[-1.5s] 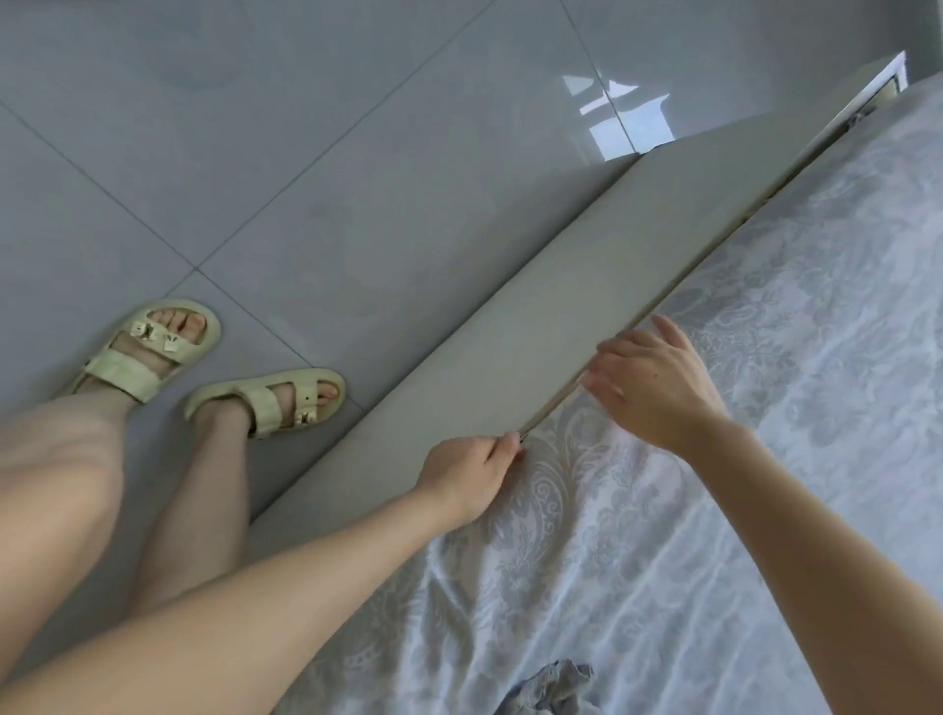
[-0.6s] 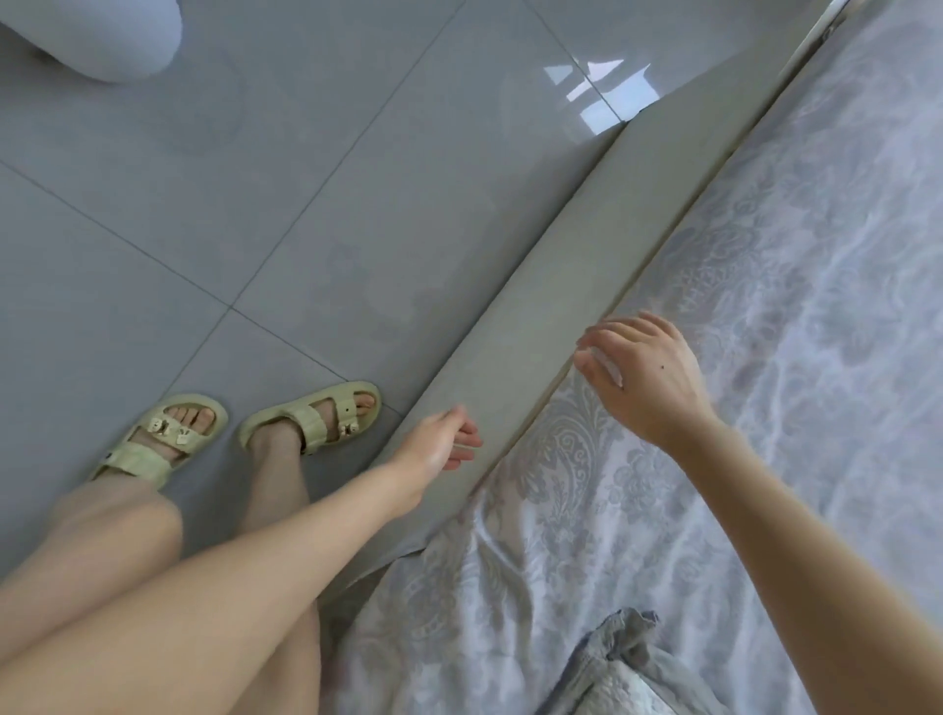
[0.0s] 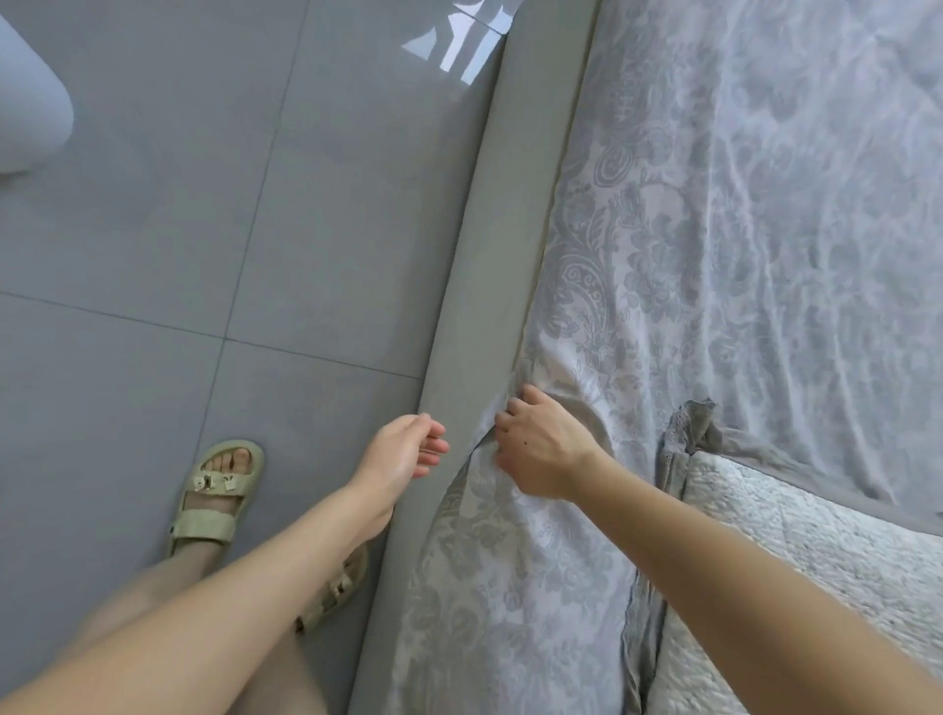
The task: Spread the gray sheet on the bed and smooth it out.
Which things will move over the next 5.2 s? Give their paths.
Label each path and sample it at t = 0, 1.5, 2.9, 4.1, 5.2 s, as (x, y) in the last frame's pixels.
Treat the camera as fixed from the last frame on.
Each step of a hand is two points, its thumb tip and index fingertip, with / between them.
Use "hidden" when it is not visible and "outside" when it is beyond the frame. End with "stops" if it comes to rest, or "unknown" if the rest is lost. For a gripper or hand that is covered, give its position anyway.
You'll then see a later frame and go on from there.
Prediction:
gray floral bed sheet: (722, 280) outside stops
white quilted pillow with gray ruffle: (788, 590) (788, 590) (790, 444) (675, 240) (675, 240)
left hand: (425, 417)/(444, 431) (715, 530)/(703, 547) outside outside/(907, 514) outside
right hand: (491, 445)/(510, 446) outside outside outside outside

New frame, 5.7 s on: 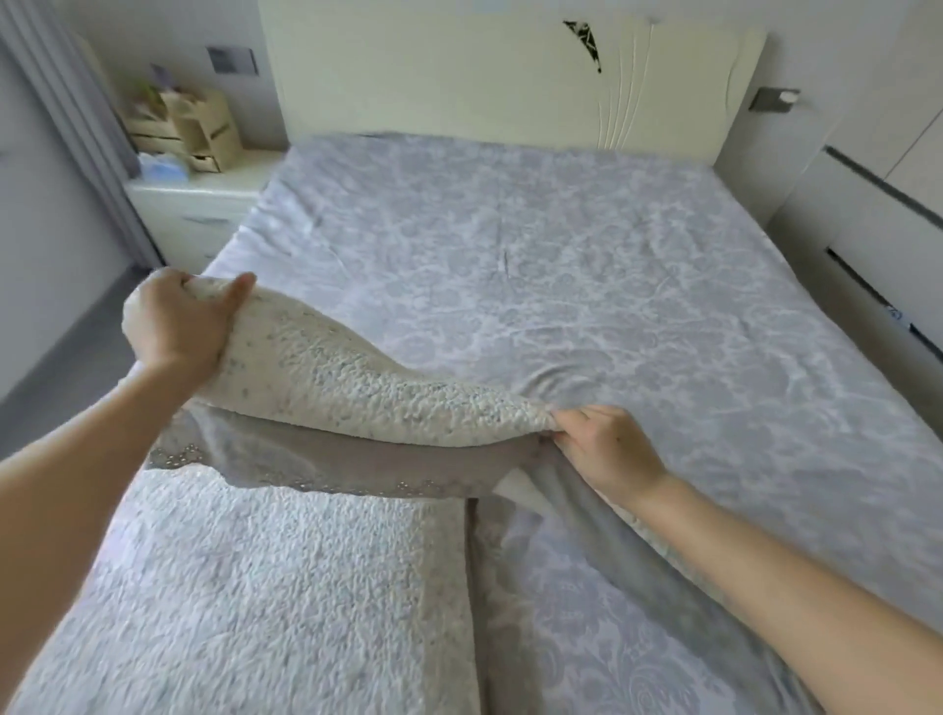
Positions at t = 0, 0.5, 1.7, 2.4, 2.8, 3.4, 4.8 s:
gray floral bed sheet: (560, 310) (560, 310) (560, 310) (865, 535) (935, 551) (934, 643) (863, 565)
white quilted pillow with gray ruffle: (413, 420) (302, 532) stops
left hand: (250, 267)/(209, 296) (98, 473)/(56, 454) outside outside/(881, 688) outside outside outside/(870, 677)
right hand: (566, 434)/(570, 436) (207, 618)/(254, 640) outside outside outside outside outside

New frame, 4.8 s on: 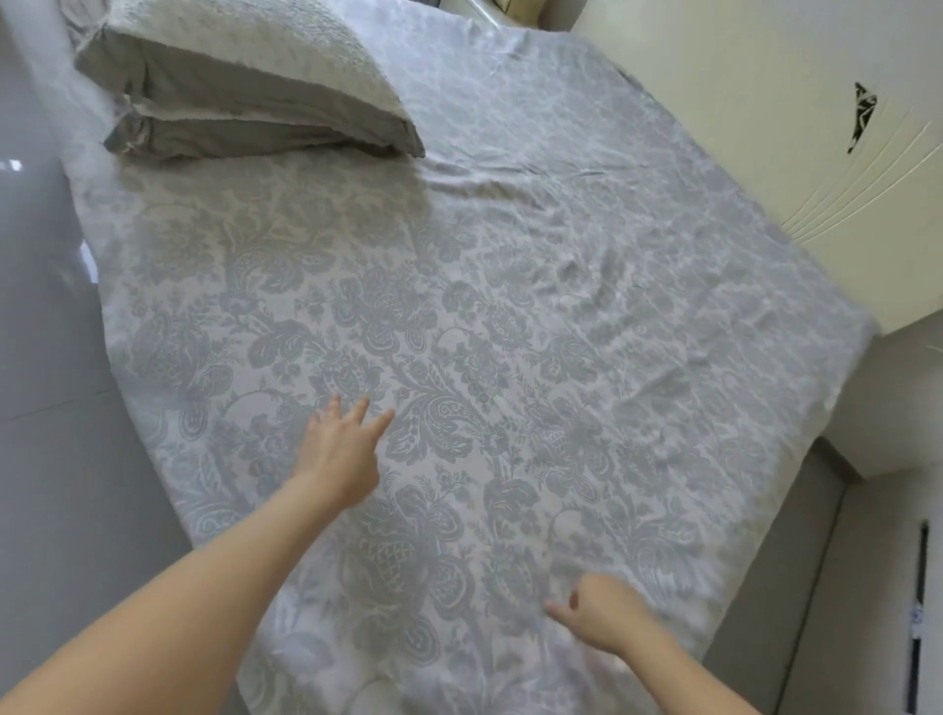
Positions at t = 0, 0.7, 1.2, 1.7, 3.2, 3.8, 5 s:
gray floral bed sheet: (486, 324) (486, 324) (539, 175) (573, 222) (586, 310) (434, 330) (274, 320)
left hand: (368, 441)/(391, 394) (455, 240)/(462, 218) (492, 227)/(490, 205) (493, 311)/(492, 315) (450, 434)/(443, 412) (135, 498)/(149, 489) (184, 501)/(226, 500)
right hand: (538, 602)/(573, 626) (503, 266)/(522, 252) (495, 232)/(510, 221) (627, 405)/(648, 386) (527, 468)/(562, 458) (293, 504)/(300, 455) (181, 470)/(216, 461)

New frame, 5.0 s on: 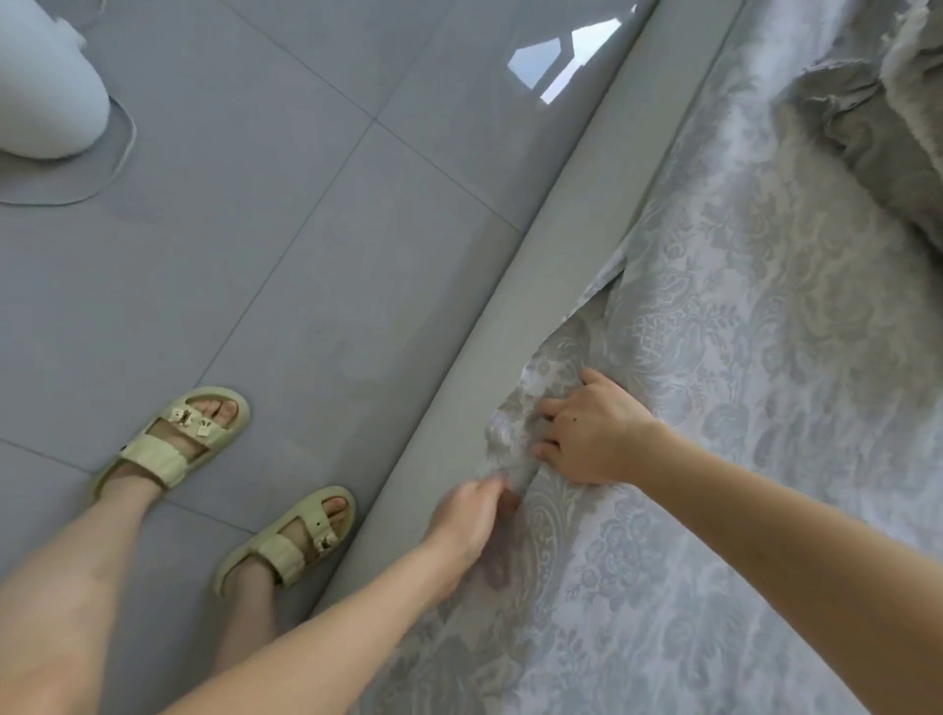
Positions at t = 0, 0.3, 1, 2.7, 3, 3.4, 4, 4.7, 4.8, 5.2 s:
gray floral bed sheet: (722, 398) (749, 365) (742, 385) (673, 547) (663, 566) (648, 602) (641, 610) (723, 527) (742, 534) (787, 414)
left hand: (502, 458)/(524, 499) (530, 393)/(537, 388) (561, 390)/(600, 440) (315, 687)/(362, 710) outside outside outside (325, 603)/(342, 640) (326, 557)/(341, 597) (486, 432)/(498, 444)
right hand: (529, 438)/(540, 441) (544, 439)/(556, 438) (580, 312)/(595, 308) (406, 659)/(423, 631) (351, 689)/(410, 689) outside outside (394, 634)/(438, 610) (379, 588)/(430, 583) (539, 378)/(555, 370)

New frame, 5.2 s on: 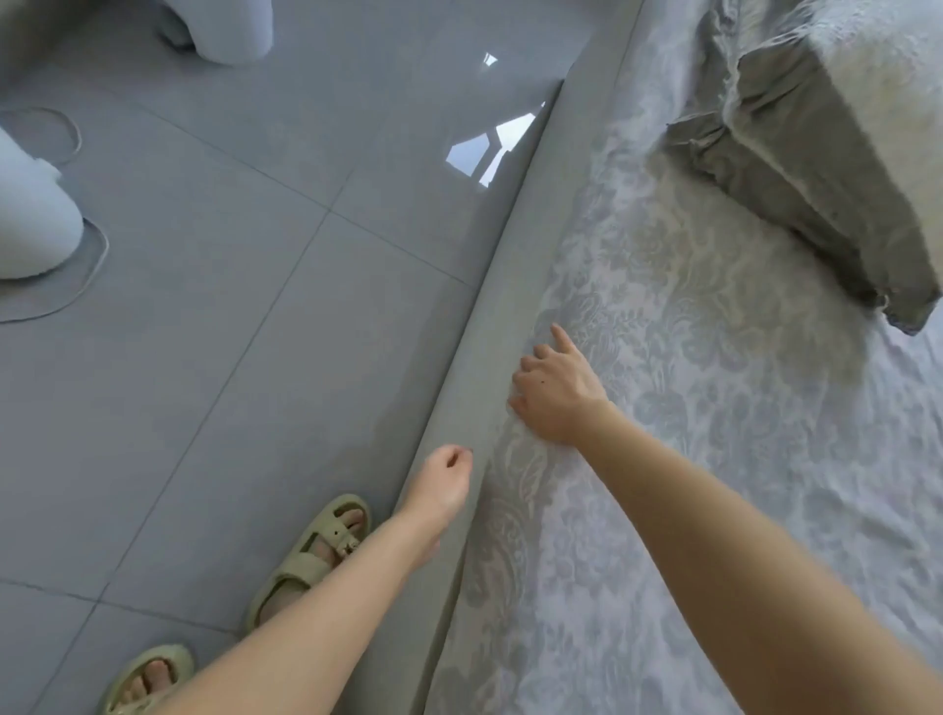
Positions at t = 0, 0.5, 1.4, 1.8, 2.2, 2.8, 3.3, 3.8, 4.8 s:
gray floral bed sheet: (722, 383) (752, 334) (927, 457) (927, 457) (927, 457) (927, 457) (927, 457) (927, 457) (877, 69)
left hand: (466, 447)/(478, 457) (492, 387)/(518, 434) outside outside outside outside outside outside/(735, 5) outside
right hand: (505, 389)/(520, 383) (501, 348)/(513, 363) outside outside outside outside outside (818, 36)/(807, 56) (826, 17)/(813, 39)

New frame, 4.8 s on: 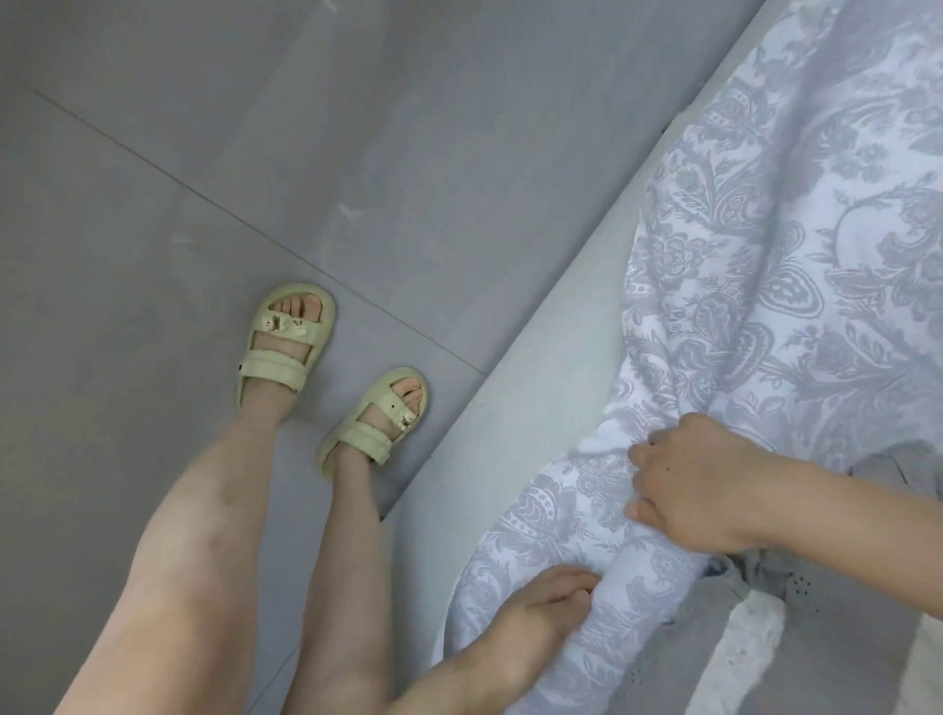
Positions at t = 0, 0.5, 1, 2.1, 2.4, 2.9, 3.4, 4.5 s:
gray floral bed sheet: (796, 280) (811, 287) (818, 294) (803, 347) (779, 388) (770, 356) (753, 359) (710, 438)
left hand: (603, 605)/(625, 598) (564, 517)/(592, 530) (609, 521)/(617, 541) (522, 581)/(526, 585) (587, 616)/(601, 688) (569, 588)/(578, 616) (516, 615)/(535, 636) (480, 690)/outside
right hand: (616, 500)/(627, 491) (573, 491)/(616, 475) (605, 496)/(669, 503) (565, 534)/(594, 543) (559, 616)/(605, 591) (561, 579)/(578, 578) (542, 580)/(577, 533) (485, 623)/(541, 572)

